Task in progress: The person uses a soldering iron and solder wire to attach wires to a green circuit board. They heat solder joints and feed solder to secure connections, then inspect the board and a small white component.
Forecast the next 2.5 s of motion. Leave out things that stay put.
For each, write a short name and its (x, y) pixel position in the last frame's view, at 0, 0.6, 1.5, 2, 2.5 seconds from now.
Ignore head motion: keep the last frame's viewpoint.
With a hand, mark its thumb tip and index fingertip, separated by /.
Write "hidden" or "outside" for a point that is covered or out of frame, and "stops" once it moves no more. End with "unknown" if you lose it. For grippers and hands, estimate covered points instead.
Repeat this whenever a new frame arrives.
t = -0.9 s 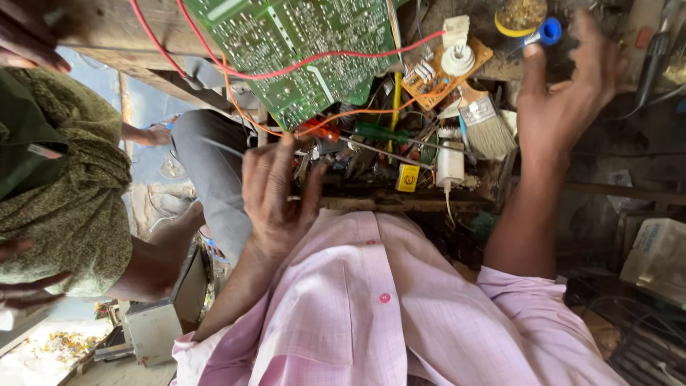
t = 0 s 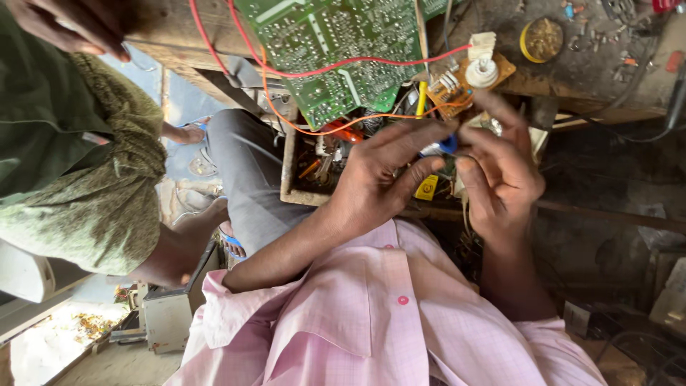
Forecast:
blue solder wire spool: (442, 145) (379, 146) (275, 148) (268, 91) (234, 77)
left hand: (439, 167)/(444, 123) (409, 184)/(419, 165) (288, 150)/(284, 144) (260, 64)/(253, 48) (224, 67)/(190, 46)
right hand: (461, 162)/(470, 135) (442, 184)/(446, 175) unknown

